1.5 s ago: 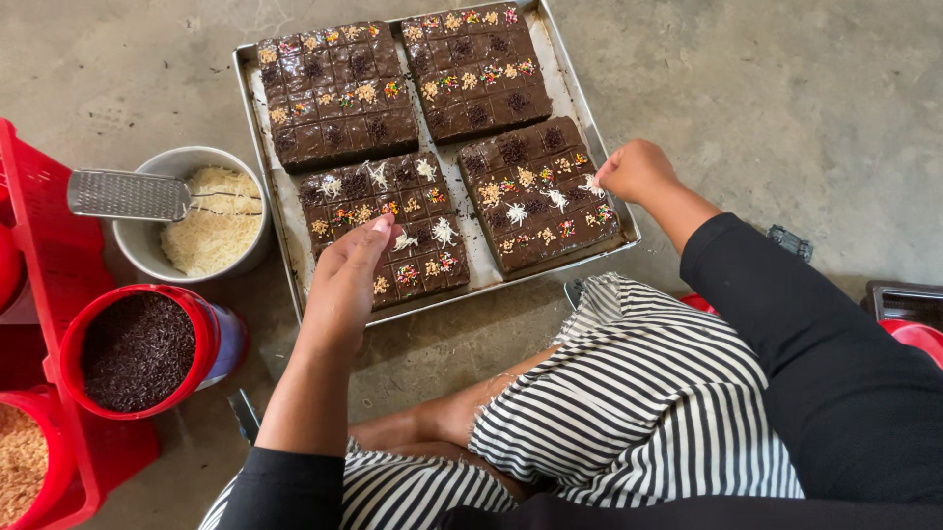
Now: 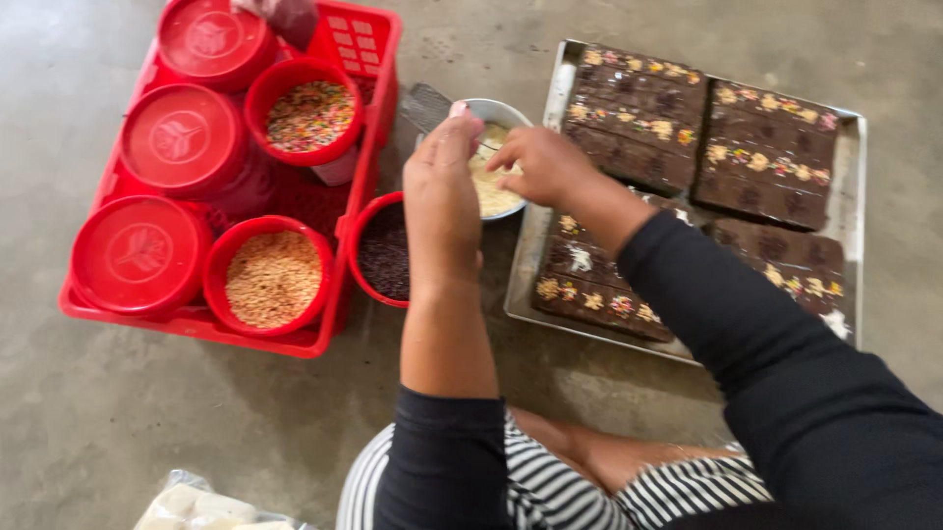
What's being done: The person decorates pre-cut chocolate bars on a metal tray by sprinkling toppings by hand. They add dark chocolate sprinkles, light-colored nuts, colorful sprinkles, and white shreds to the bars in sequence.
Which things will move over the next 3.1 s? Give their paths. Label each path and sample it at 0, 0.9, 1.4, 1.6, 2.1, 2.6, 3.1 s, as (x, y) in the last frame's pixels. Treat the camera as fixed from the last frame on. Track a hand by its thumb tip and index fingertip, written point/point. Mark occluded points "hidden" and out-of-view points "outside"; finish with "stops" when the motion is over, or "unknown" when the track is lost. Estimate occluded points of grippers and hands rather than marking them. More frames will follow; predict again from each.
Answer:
pinch of white shreds: hidden (484, 166) (801, 182) (840, 243) (815, 265) (821, 259) hidden
left hand: (460, 123)/(472, 110) (470, 116)/(485, 107) (591, 178)/(602, 189) (620, 216)/(622, 211) (595, 218)/(599, 213) (602, 194)/(607, 193) (509, 125)/(509, 141)
right hand: (500, 182)/(493, 167) (486, 171)/(490, 167) (802, 182)/(797, 182) (843, 240)/(845, 240) (816, 262)/(822, 262) (820, 256)/(829, 256) (615, 164)/(619, 151)

